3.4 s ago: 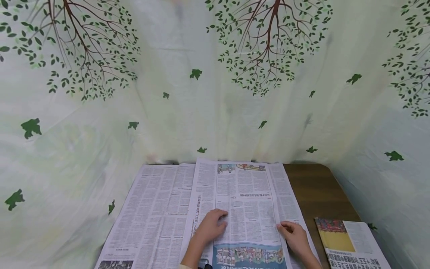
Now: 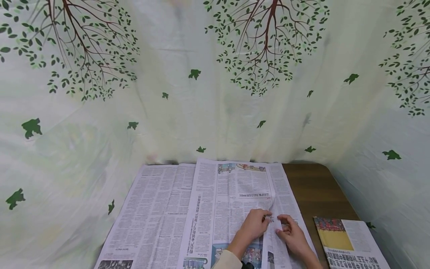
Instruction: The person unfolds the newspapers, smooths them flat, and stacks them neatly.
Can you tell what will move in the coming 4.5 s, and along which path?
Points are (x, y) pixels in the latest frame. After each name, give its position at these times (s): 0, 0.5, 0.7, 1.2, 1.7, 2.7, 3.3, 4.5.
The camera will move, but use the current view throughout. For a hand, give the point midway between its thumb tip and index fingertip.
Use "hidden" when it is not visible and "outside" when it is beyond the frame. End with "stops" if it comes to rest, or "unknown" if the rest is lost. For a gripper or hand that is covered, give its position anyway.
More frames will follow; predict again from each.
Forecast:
left hand: (265, 217) (266, 219) (265, 218) (260, 216) (252, 212) (225, 205) (209, 204) (188, 217)
right hand: (271, 224) (267, 220) (266, 220) (268, 220) (269, 219) (273, 220) (276, 220) (279, 220)

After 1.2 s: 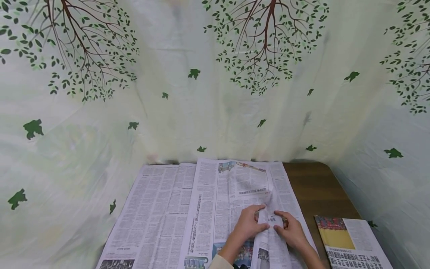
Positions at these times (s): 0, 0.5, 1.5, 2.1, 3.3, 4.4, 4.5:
newspaper sheet with cartoon illustrations: (237, 213) (239, 213) (240, 214) (239, 214) (239, 214) (229, 214) (228, 214)
left hand: (261, 215) (252, 211) (226, 204) (209, 203) (189, 217) (166, 221) (164, 221)
right hand: (268, 219) (270, 218) (274, 219) (276, 219) (279, 219) (284, 221) (284, 221)

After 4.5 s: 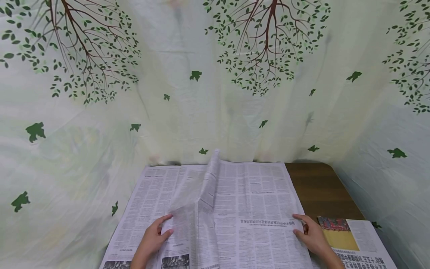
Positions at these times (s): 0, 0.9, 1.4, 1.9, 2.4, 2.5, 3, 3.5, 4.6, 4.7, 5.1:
newspaper sheet with cartoon illustrations: (230, 215) (221, 215) (218, 216) (215, 216) stops
left hand: (166, 223) (147, 227) (137, 229) (132, 232) (123, 233) (122, 233) (119, 234) (122, 229) (130, 228) (137, 231) (139, 234)

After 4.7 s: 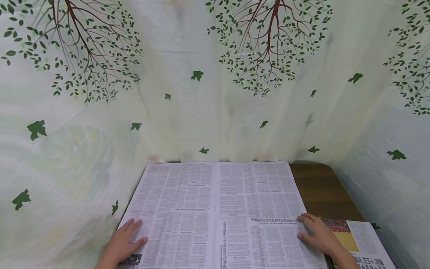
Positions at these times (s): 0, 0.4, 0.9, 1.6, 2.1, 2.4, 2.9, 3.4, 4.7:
folded newspaper with red and yellow photo: (355, 247) (355, 247) (355, 247) (355, 247) (355, 247) (355, 245) (354, 243) (346, 237) (306, 226)
left hand: (138, 229) (140, 233) (139, 233) (150, 234) (171, 233) stops
right hand: (291, 225) (292, 229) (298, 229) (317, 245) unknown

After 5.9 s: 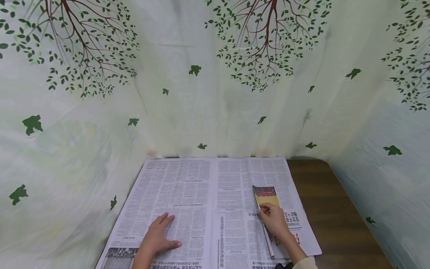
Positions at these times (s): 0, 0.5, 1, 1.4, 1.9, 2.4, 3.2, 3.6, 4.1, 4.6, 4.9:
folded newspaper with red and yellow photo: (283, 220) (279, 221) (279, 220) (279, 220) (278, 220) (263, 219) (247, 214) stops
left hand: (172, 229) (172, 229) (172, 229) (172, 230) (172, 230) (172, 230) (227, 227) (244, 233) (253, 233) (256, 233) (257, 232)
right hand: (252, 208) (251, 209) (270, 217) (288, 221) (290, 223) (277, 223) (263, 215) (263, 213) (265, 219) (262, 227) (261, 229)

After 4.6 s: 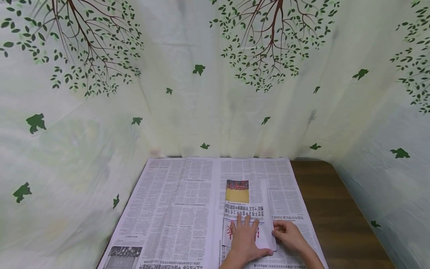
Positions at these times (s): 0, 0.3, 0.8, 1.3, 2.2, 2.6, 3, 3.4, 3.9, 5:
folded newspaper with red and yellow photo: (247, 214) (248, 214) (247, 214) (248, 215) (248, 214) (248, 215) (249, 215) (252, 213) stops
left hand: (259, 235) (260, 234) (263, 233) (258, 229) (257, 226) (257, 231) (256, 231) (246, 228) (237, 226) (221, 225)
right hand: (265, 229) (264, 232) (264, 231) (264, 231) (264, 229) (263, 224) (261, 229) (265, 227) (268, 226) (276, 225)

